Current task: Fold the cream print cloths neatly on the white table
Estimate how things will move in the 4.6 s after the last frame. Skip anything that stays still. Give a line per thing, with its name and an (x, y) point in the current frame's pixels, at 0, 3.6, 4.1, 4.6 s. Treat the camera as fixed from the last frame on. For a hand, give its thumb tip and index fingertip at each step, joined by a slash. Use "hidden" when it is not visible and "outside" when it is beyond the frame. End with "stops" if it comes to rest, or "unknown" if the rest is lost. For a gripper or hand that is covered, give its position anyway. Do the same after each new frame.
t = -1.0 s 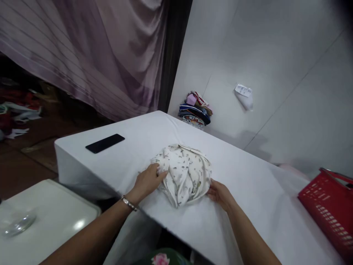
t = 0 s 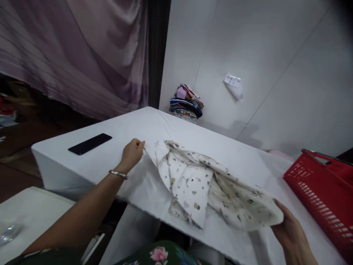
cream print cloth: (207, 184) (196, 159) (180, 171) (180, 175)
right hand: (272, 200)/(266, 196) (189, 205)/(185, 199) (213, 185)/(212, 187) (279, 183)/(277, 188)

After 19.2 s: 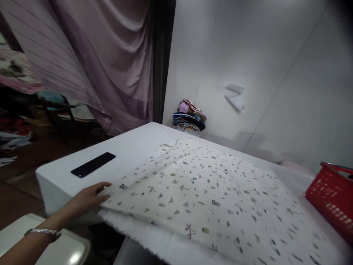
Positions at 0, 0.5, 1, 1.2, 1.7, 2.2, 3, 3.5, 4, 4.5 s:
cream print cloth: (212, 195) (205, 185) (209, 188) (211, 189) (216, 202) (218, 202) (222, 204) (224, 203) (226, 205) (228, 206)
left hand: (108, 193)/(110, 185) (160, 151)/(154, 150) unknown

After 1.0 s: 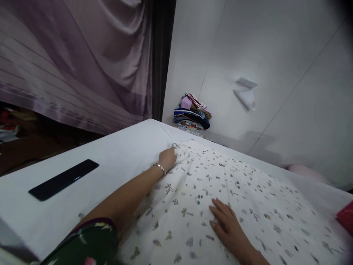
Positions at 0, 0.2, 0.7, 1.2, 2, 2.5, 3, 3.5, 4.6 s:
cream print cloth: (220, 212) (224, 216) (231, 237) (233, 233) (245, 249) (249, 250) (252, 255) (255, 257) (244, 262)
right hand: (215, 220)/(211, 205) (227, 197)/(224, 192) (226, 200)/(230, 189) (230, 202)/(231, 194) (235, 209)/(237, 197) (240, 210)/(232, 204) (242, 209)/(236, 202) (247, 210)/(242, 205) (283, 161)/(293, 160)

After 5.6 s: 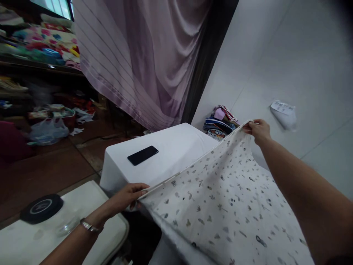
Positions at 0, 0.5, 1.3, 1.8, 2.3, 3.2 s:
cream print cloth: (234, 202) (225, 197) (225, 201) (227, 204) (214, 193) (204, 188)
left hand: (151, 191)/(150, 193) (145, 193)/(147, 190) (152, 191)/(147, 193) (145, 191)/(142, 194) (144, 186)/(142, 188) (142, 188)/(146, 184)
right hand: (249, 123)/(251, 122) (230, 125)/(235, 121) (227, 127)/(232, 123) (225, 129)/(230, 125) (211, 130)/(216, 127) (198, 145)/(202, 139)

